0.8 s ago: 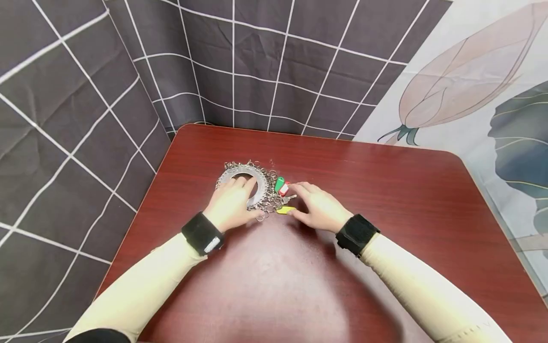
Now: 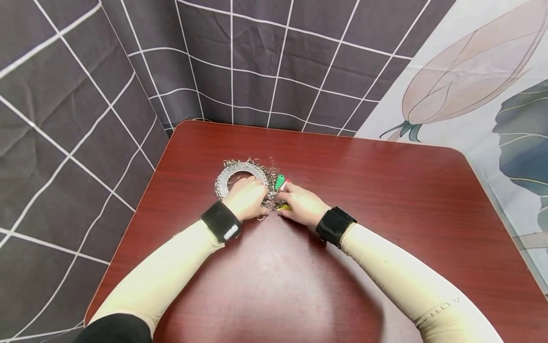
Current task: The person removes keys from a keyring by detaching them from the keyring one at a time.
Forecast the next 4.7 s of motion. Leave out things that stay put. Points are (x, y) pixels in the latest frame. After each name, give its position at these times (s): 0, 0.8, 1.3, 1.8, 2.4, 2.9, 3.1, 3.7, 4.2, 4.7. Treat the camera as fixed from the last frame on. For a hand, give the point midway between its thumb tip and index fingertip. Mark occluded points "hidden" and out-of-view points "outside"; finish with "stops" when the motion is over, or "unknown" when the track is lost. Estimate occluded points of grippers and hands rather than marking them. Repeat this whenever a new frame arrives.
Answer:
yellow key tag: (285, 207) (288, 209) hidden hidden hidden hidden hidden hidden hidden (293, 187)
left hand: (269, 205) (273, 208) (275, 211) (275, 211) (280, 201) (279, 199) (279, 198) (281, 185) stops
right hand: (281, 209) (289, 209) (289, 208) (290, 204) (290, 200) (290, 198) (290, 196) (291, 190) stops

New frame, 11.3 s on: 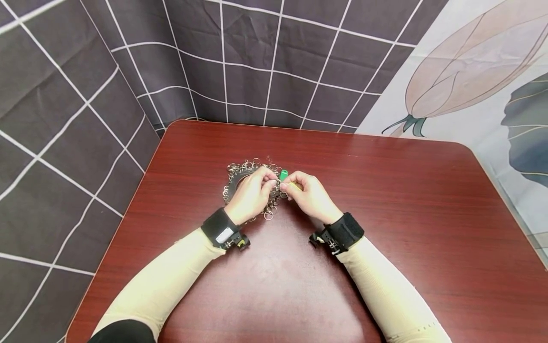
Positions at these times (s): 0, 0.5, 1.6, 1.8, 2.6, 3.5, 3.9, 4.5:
left hand: (278, 180) (282, 187) (279, 182) (281, 184) (277, 180) (282, 187) stops

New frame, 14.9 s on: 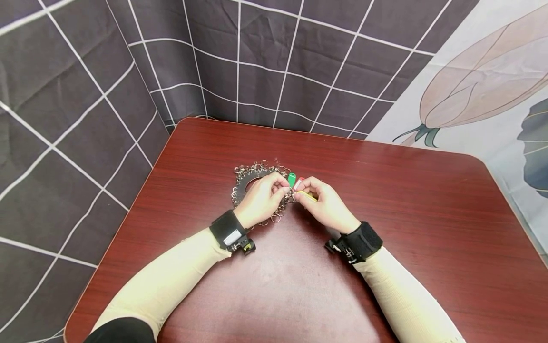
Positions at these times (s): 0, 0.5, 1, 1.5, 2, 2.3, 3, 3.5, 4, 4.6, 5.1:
yellow key tag: (310, 196) (314, 194) hidden hidden hidden hidden hidden (396, 199) stops
left hand: (291, 188) (293, 190) (292, 190) (290, 192) (281, 197) (276, 198) (273, 199) (273, 201) (292, 195) (290, 200) (290, 201)
right hand: (299, 195) (302, 190) (308, 191) (332, 190) (365, 193) (373, 188) (395, 189) (396, 188) (326, 190) (300, 198) (305, 203)

